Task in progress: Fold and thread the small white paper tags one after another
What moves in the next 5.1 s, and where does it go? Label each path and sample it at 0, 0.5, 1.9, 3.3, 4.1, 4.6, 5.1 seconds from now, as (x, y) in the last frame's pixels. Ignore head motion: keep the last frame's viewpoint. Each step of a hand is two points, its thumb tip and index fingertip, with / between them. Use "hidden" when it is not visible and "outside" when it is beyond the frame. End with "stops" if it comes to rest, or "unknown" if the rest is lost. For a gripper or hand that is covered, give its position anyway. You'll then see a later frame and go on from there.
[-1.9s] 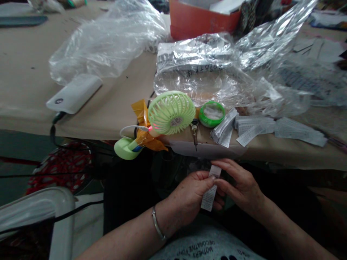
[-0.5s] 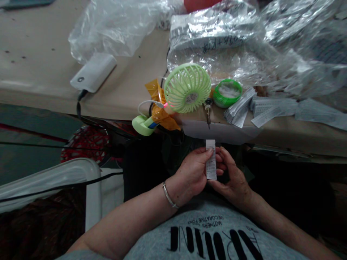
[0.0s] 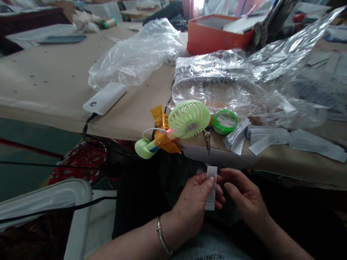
white paper tag: (211, 188) (209, 171) (208, 169) hidden hidden hidden hidden
white paper tag: hidden hidden hidden (236, 179) (239, 185) (237, 188) (231, 188)
white paper tag: hidden hidden (262, 142) (262, 147) (248, 186) hidden hidden
white paper tag: hidden hidden hidden hidden hidden (299, 156) (234, 182)
left hand: (216, 176)/(222, 181) (216, 175)/(221, 183) (205, 162)/(209, 168) (243, 168)/(245, 171) (249, 171)/(248, 177) (243, 174)/(243, 182) (244, 176)/(243, 176)
right hand: (227, 186)/(222, 174) (213, 167)/(216, 174) (213, 166)/(213, 165) (262, 155)/(258, 151) (268, 186)/(265, 172) (302, 165)/(298, 156) (237, 190)/(229, 190)

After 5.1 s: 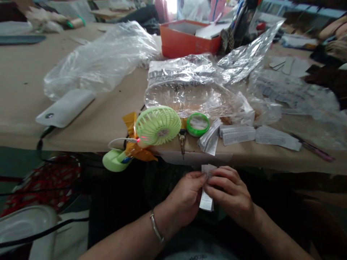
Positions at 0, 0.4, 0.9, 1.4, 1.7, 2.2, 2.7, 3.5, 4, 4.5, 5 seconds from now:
white paper tag: (206, 191) (201, 190) (202, 200) (200, 185) (195, 199) (192, 201) (187, 194) (182, 172) (184, 169) (186, 173) hidden
left hand: (217, 177)/(217, 177) (210, 176)/(213, 177) (210, 189)/(211, 211) (209, 192)/(208, 197) (206, 190)/(209, 201) (201, 191)/(204, 200) (195, 185)/(196, 199) (181, 165)/(185, 169) (181, 163)/(185, 167) (182, 167)/(186, 173) (190, 179)/(196, 181)
right hand: (212, 191)/(205, 192) (208, 197)/(204, 192) (210, 202)/(196, 183) (202, 196)/(196, 173) (205, 192)/(200, 168) (202, 191)/(195, 174) (193, 178)/(195, 180) (187, 165)/(187, 171) (188, 162)/(187, 167) (192, 170)/(190, 166) (216, 155)/(211, 152)

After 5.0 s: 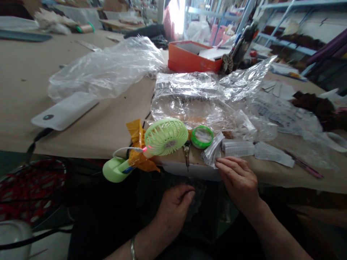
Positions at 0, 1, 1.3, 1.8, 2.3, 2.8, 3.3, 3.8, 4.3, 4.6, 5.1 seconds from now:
white paper tag: (217, 156) (217, 199) (215, 199) (215, 201) (214, 205) (212, 206) (210, 209) (207, 211) (204, 208) (208, 212) (205, 212)
white paper tag: hidden hidden (235, 161) (218, 198) hidden hidden hidden hidden hidden hidden hidden
white paper tag: hidden hidden hidden hidden (275, 150) (266, 160) (265, 153) (211, 199) hidden hidden hidden
left hand: (193, 193)/(198, 195) (222, 183)/(226, 187) (220, 185)/(223, 187) (226, 184)/(226, 188) (219, 188)/(220, 193) (218, 189)/(218, 194) (215, 192)/(215, 196) (215, 191)/(217, 196) (212, 192)/(212, 195) (210, 192)/(218, 199) (214, 197)/(220, 203)
right hand: (220, 169)/(215, 166) (231, 168)/(233, 153) (240, 169)/(236, 167) (222, 210)/(215, 212) (252, 169)/(265, 152) (267, 171)/(262, 165) (260, 163)/(260, 167) (216, 223)/(207, 221) (211, 222)/(202, 220) (223, 201)/(222, 194) (209, 190)/(214, 195)

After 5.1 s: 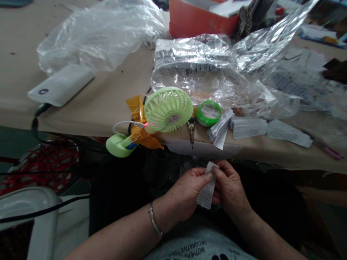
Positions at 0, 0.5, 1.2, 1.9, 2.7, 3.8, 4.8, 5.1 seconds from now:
white paper tag: (208, 186) (204, 187) (205, 189) (203, 195) (194, 181) (191, 161) hidden hidden
left hand: (217, 173)/(223, 178) (216, 175)/(217, 183) (217, 178)/(219, 185) (218, 183)/(217, 197) (203, 171)/(205, 184) (188, 154)/(192, 158) (188, 169)/(194, 163) (189, 170)/(194, 171)
right hand: (213, 167)/(217, 172) (214, 172)/(214, 164) (215, 176)/(207, 166) (212, 181)/(206, 178) (202, 168)/(201, 168) (196, 152)/(196, 157) (214, 121)/(212, 108) (230, 124)/(229, 124)

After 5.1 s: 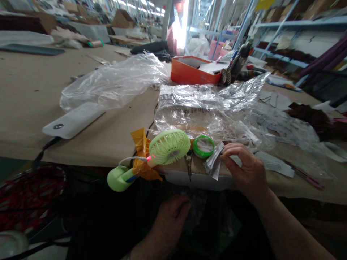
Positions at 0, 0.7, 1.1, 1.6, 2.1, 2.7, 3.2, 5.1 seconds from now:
white paper tag: (216, 165) (223, 181) (219, 203) (223, 208) (224, 212) (218, 216) (216, 216) hidden
white paper tag: hidden hidden (241, 157) (238, 196) (228, 210) hidden hidden hidden
white paper tag: hidden hidden hidden hidden hidden (267, 174) (219, 207) hidden
left hand: (188, 204)/(193, 204) (216, 185)/(226, 195) (225, 192)/(226, 196) (231, 197)/(233, 198) (232, 199)/(231, 203) (221, 200)/(222, 204) (227, 201)/(226, 204) unknown
right hand: (223, 159)/(222, 159) (229, 197)/(223, 196) (237, 187)/(236, 170) (241, 206)/(235, 203) (229, 223)/(222, 222) (269, 183)/(265, 176) (224, 226)/(218, 229) unknown

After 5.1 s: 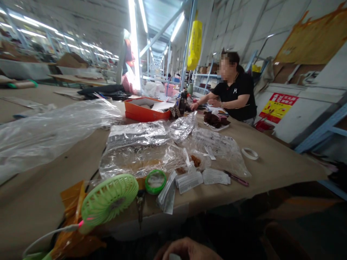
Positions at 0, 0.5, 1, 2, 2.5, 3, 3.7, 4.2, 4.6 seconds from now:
white paper tag: hidden outside outside (143, 251) (143, 242) (143, 245) hidden hidden hidden
white paper tag: hidden hidden hidden hidden hidden hidden (173, 206) (173, 250) (174, 253)
white paper tag: hidden hidden hidden hidden hidden hidden (189, 185) (189, 185) (192, 196)

